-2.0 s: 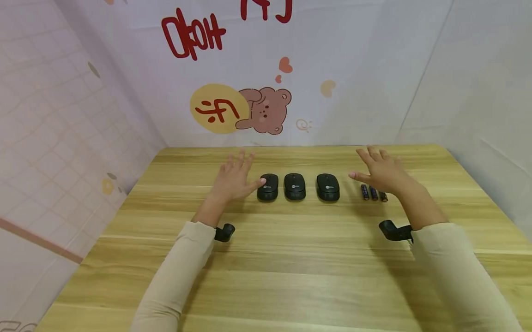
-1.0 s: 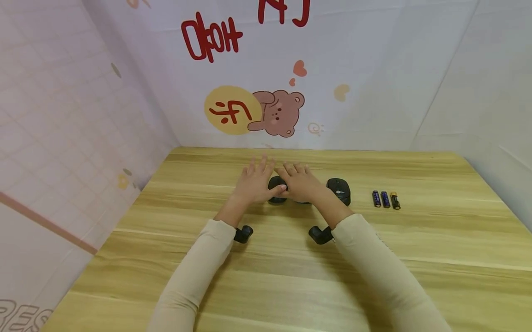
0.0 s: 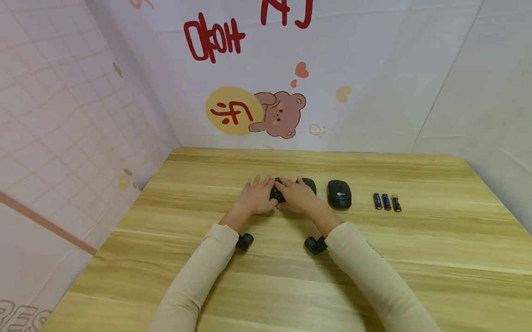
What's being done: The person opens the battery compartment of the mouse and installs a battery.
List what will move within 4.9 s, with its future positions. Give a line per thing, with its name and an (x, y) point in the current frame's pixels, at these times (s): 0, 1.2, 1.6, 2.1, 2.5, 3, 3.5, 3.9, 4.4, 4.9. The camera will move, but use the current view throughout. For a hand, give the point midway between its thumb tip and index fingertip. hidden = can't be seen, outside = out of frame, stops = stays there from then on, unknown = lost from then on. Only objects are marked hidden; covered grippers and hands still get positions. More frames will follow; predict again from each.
black wireless mouse: (278, 190) (282, 181) (289, 185) (295, 191) (301, 198) (303, 201) (304, 202) (304, 203) (304, 206) (306, 207)
black battery cover: hidden hidden (288, 177) (296, 179) (304, 182) (306, 185) (307, 185) (307, 181) (307, 179) (309, 174)
left hand: (277, 189) (276, 183) (284, 183) (293, 182) (298, 186) (300, 189) (300, 189) (301, 189) (301, 193) (301, 195)
right hand: (276, 195) (281, 178) (290, 175) (300, 175) (307, 180) (306, 190) (307, 191) stops

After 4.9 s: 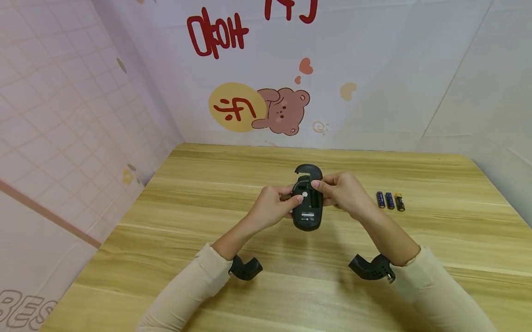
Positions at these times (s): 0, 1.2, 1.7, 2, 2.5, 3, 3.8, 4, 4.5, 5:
black wireless mouse: (308, 206) (254, 192) (233, 186) (238, 187) (243, 189) (245, 189) (263, 194) (266, 196) (271, 199) (272, 200)
black battery cover: (312, 172) (283, 166) (273, 187) (272, 192) (271, 194) (272, 195) hidden hidden hidden hidden
left hand: (303, 193) (247, 182) (226, 176) (230, 177) (235, 179) (238, 178) (258, 183) (261, 184) (265, 187) (268, 188)
right hand: (313, 187) (285, 173) (275, 192) (276, 194) (277, 196) (277, 194) (346, 173) (369, 177) (379, 196) (378, 196)

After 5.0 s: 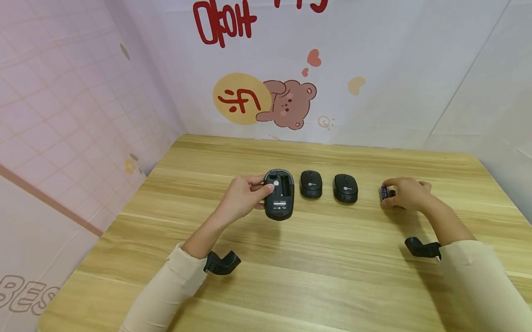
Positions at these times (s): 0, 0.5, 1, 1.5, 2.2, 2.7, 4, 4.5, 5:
black wireless mouse: (278, 195) (283, 197) (285, 197) (288, 197) (296, 201) (299, 203) stops
blue AA battery: (384, 194) (379, 182) (362, 176) (349, 173) (320, 178) (309, 185) (311, 196) stops
left hand: (274, 183) (277, 185) (279, 185) (284, 185) (291, 190) (294, 190) stops
right hand: (384, 193) (379, 184) (363, 178) (350, 170) (322, 175) (312, 182) (311, 191) stops

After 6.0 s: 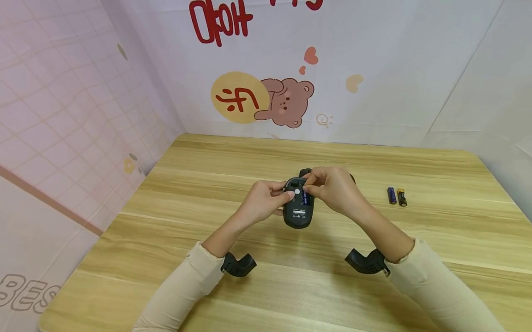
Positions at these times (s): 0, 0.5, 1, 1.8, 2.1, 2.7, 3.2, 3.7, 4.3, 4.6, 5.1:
black wireless mouse: (298, 203) (291, 199) (264, 184) (249, 180) stops
blue AA battery: (306, 195) (299, 190) (271, 177) (255, 175) stops
left hand: (294, 190) (286, 187) (259, 175) (245, 172) (246, 171) (247, 174) (242, 179) (265, 160) (307, 180) (309, 182) (308, 184)
right hand: (307, 190) (313, 180) (335, 181) (344, 181) (341, 186) (340, 185) (333, 184) (318, 180) (308, 183) stops

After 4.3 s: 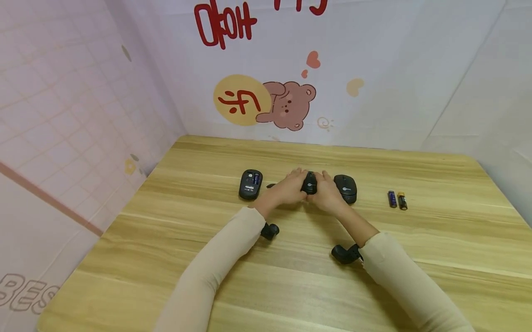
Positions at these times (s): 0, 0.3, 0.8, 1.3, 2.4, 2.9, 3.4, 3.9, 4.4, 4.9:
black wireless mouse: (309, 184) (310, 184) (311, 184) (315, 180) (316, 183) (313, 190) (313, 196) (314, 198) stops
black battery cover: hidden hidden hidden hidden (318, 167) (316, 173) (316, 179) stops
left hand: (308, 182) (311, 185) (310, 187) (312, 182) (314, 177) (311, 182) (311, 187) (313, 191) stops
right hand: (309, 185) (312, 187) (311, 185) (315, 178) (323, 176) (322, 182) (323, 186) (322, 188) stops

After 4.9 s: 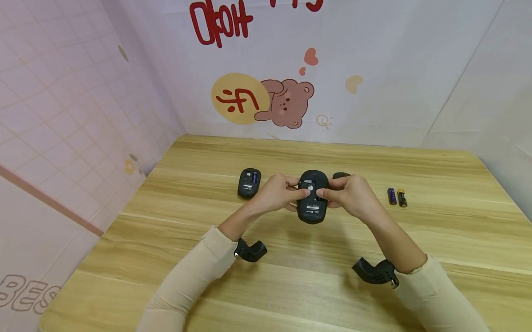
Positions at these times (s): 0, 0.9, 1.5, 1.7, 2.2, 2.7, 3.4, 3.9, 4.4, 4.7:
black wireless mouse: (312, 198) (312, 198) (311, 198) (311, 197) (310, 199) (311, 197) (288, 180) (282, 173) (287, 178) (290, 181)
black battery cover: (317, 177) (318, 171) (320, 166) (320, 166) (319, 164) (323, 160) (321, 158) (318, 181) (316, 189) (318, 189)
left hand: (312, 191) (311, 188) (310, 187) (310, 187) (310, 190) (309, 187) (285, 173) (278, 167) (283, 173) (286, 175)
right hand: (321, 189) (321, 186) (320, 183) (320, 182) (321, 179) (323, 175) (323, 168) (321, 188) (322, 198) (324, 201)

